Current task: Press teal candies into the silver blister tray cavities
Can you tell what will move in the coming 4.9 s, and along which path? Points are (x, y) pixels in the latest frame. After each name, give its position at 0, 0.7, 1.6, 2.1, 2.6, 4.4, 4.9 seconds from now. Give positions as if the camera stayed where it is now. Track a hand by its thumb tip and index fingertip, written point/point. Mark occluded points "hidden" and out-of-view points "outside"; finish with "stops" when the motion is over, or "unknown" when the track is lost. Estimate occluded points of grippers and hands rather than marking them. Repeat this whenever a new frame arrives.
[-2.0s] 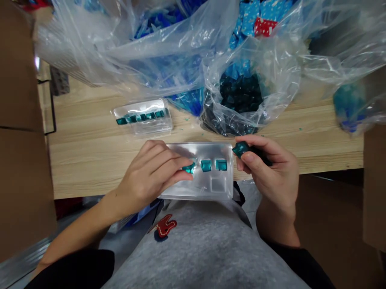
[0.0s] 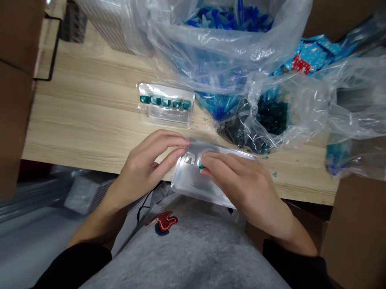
teal square candy: hidden hidden (229, 153) (226, 159) (216, 157) (186, 159) (190, 160)
teal square candy: hidden hidden (234, 167) (244, 170) (260, 167) (302, 170) (295, 170)
left hand: (181, 150)/(190, 145) (179, 152)/(189, 147) (212, 164)/(223, 154) (223, 163)/(237, 158) (214, 166)/(252, 143) (186, 167)/(197, 154) (184, 162)/(206, 152)
right hand: (209, 168)/(202, 173) (211, 164)/(204, 164) (242, 137)/(212, 132) (227, 178)/(223, 117) (225, 158)/(232, 151) (276, 149)/(290, 132) (280, 147)/(289, 131)

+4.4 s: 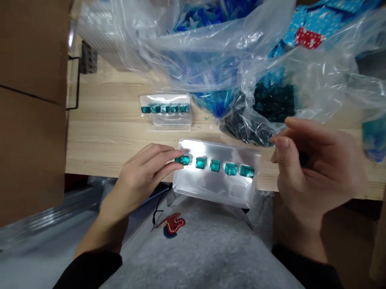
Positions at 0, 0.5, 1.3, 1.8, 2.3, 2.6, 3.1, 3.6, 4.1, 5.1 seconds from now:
clear blister tray: (216, 173) (216, 173) (213, 173) (211, 173) (204, 169) (191, 136) (157, 109) (161, 114) (162, 115) (163, 109)
teal square candy: (215, 165) (215, 165) (215, 165) (215, 165) (205, 154) (194, 122) (159, 103) (163, 111) (160, 112) hidden
teal square candy: (201, 163) (201, 163) (201, 163) (201, 163) (191, 149) (180, 119) (149, 101) (153, 111) (151, 112) hidden
teal square candy: (183, 160) (188, 160) (184, 160) (184, 160) (178, 145) (166, 117) (137, 101) (144, 113) (142, 111) hidden
teal square candy: (303, 159) (300, 160) (297, 161) (288, 176) (276, 197) (278, 183) (281, 161) (284, 142) (252, 173) (248, 174)
left hand: (182, 168)/(190, 154) (181, 163)/(198, 151) unknown
right hand: (272, 139)/(281, 117) (284, 135)/(289, 116) (283, 160)/(294, 141) (270, 174)/(270, 159) (245, 203)/(254, 158) (267, 166)/(273, 143) (284, 151)/(293, 131) (280, 145)/(297, 125) (242, 179)/(244, 164) (262, 160)/(260, 138)

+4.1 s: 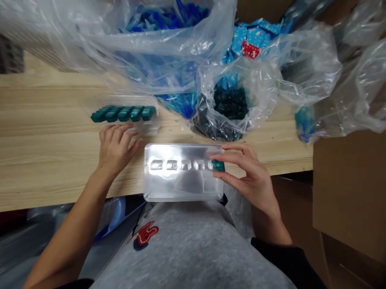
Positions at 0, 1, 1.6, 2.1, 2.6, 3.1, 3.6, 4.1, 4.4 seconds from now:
stack of filled blister trays: (130, 117) (128, 114) (121, 107) (114, 85) (115, 89) stops
clear blister tray: (124, 119) (126, 113) (122, 106) (114, 84) (115, 88) stops
handful of teal candies: hidden hidden hidden (221, 105) (248, 101) (230, 150) (226, 163) (228, 148) (229, 151)
teal square candy: hidden hidden hidden hidden hidden (207, 129) (200, 155) (195, 146) (195, 152)
left hand: (136, 141)/(139, 134) (138, 117)/(134, 109) (118, 111)/(103, 95) (114, 95)/(97, 76) (114, 92)/(112, 79) (200, 140)/(209, 118) (194, 163)/(206, 138) (188, 156)/(189, 134) (189, 156)/(190, 138)
right hand: (212, 173)/(210, 158) (226, 152)/(221, 133) (220, 116)/(214, 105) (224, 110)/(216, 107) (235, 86)/(242, 87) (211, 128)/(202, 121) (203, 141)/(195, 142) (198, 143)/(189, 132) (199, 148)/(189, 152)

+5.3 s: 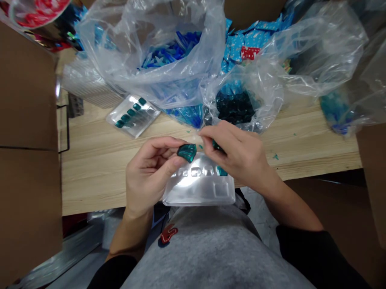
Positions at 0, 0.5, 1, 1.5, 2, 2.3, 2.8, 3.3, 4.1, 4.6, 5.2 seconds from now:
handful of teal candies: (218, 146) (235, 143) (243, 150) (250, 157) (225, 163) (227, 158) (226, 165) (221, 165) (216, 169) hidden hidden
teal square candy: (187, 152) (191, 163) (198, 170) (211, 174) (209, 171) stops
teal square candy: hidden hidden hidden hidden (210, 152) (198, 154) (193, 162) (195, 167) (192, 164) (198, 173) (195, 172)
teal square candy: hidden hidden hidden hidden hidden hidden (214, 180) (212, 184) (193, 200) (203, 200) (170, 176)
left hand: (184, 156)/(179, 141) (190, 166)/(188, 155) (197, 174)/(200, 162) (205, 181)/(219, 173) (209, 160)/(217, 143) (195, 162)/(196, 147) (201, 168)/(195, 154) (199, 174)/(199, 153) (191, 172)/(185, 150) (205, 209)/(214, 201) (167, 179)/(165, 166)
right hand: (207, 137)/(199, 144) (210, 140)/(204, 143) (209, 167)/(199, 164) (237, 135)/(227, 139) (207, 138)/(190, 136) (201, 154)/(193, 149) (196, 164)/(186, 157) (194, 170)/(192, 163) (195, 172)/(178, 156) (206, 177)/(205, 179) (200, 170)/(192, 164)

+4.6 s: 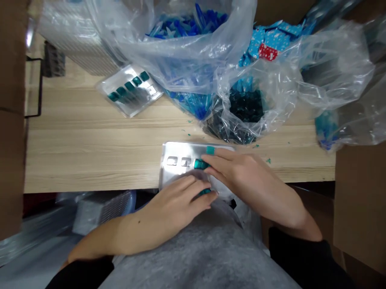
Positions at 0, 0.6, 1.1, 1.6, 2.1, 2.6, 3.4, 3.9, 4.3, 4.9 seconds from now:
handful of teal candies: hidden hidden hidden (232, 122) (206, 125) hidden hidden hidden hidden hidden
teal square candy: (205, 193) (174, 164) (184, 164) stops
teal square candy: hidden hidden hidden hidden (197, 129) (164, 153) (168, 164) (171, 165) (171, 162) (171, 161)
teal square candy: hidden hidden hidden hidden hidden (225, 133) (227, 129) (224, 130) (225, 131) (212, 132)
left hand: (206, 202)/(215, 195) (170, 166)/(172, 152) (179, 170)/(186, 164) (182, 168)/(187, 168) (201, 140)/(212, 117) (166, 157)/(170, 145) (157, 166)/(168, 157) (162, 170)/(170, 162) (162, 167)/(169, 161) (165, 170)/(171, 167)
right hand: (210, 171)/(207, 172) (207, 162)/(197, 155) (214, 149)/(214, 155) (213, 118)/(213, 125) (212, 98)/(192, 107) (219, 122)/(208, 121) (228, 119)/(216, 124) (223, 122)/(214, 123) (225, 124)/(215, 125) (213, 136)/(210, 121)

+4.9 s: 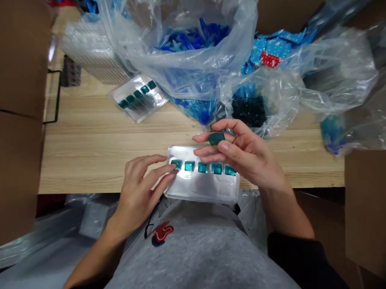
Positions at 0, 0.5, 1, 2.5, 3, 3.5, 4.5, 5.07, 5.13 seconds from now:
clear blister tray: (202, 174) (202, 174) (203, 175) (159, 136) (163, 136) (163, 136) (163, 136) hidden hidden
teal square candy: (230, 170) (230, 170) (230, 170) (172, 126) (177, 128) (177, 128) (177, 128) hidden hidden
teal square candy: (217, 169) (217, 169) (217, 169) (166, 128) (170, 130) (170, 130) (170, 130) hidden hidden
teal square candy: (203, 168) (203, 168) (203, 168) (159, 131) (163, 132) (163, 132) (163, 132) hidden hidden
teal square candy: (189, 166) (189, 166) (189, 166) (151, 134) (156, 134) (156, 134) (156, 134) hidden hidden
teal square candy: (176, 165) (175, 166) (175, 166) (145, 136) (148, 136) (148, 136) (148, 136) hidden hidden
teal square candy: (216, 138) (247, 141) (251, 152) (259, 137) (235, 172) (231, 171) stops
handful of teal candies: hidden hidden hidden hidden hidden hidden (237, 114) (259, 110) (258, 111)
left hand: (170, 174)/(177, 171) (201, 192)/(197, 203) (196, 192)/(197, 198) (164, 147)/(162, 145) (162, 155)/(171, 149) (181, 163)/(191, 159) (163, 164)/(172, 160) (212, 123)/(219, 119) (228, 114)/(234, 105)
right hand: (217, 142)/(214, 127) (249, 143)/(244, 135) (245, 157)/(239, 148) (249, 146)/(258, 124) (235, 177)/(231, 166) (235, 166)/(230, 150) (232, 122)/(231, 119) (254, 103)/(262, 102) (254, 103)/(260, 103)

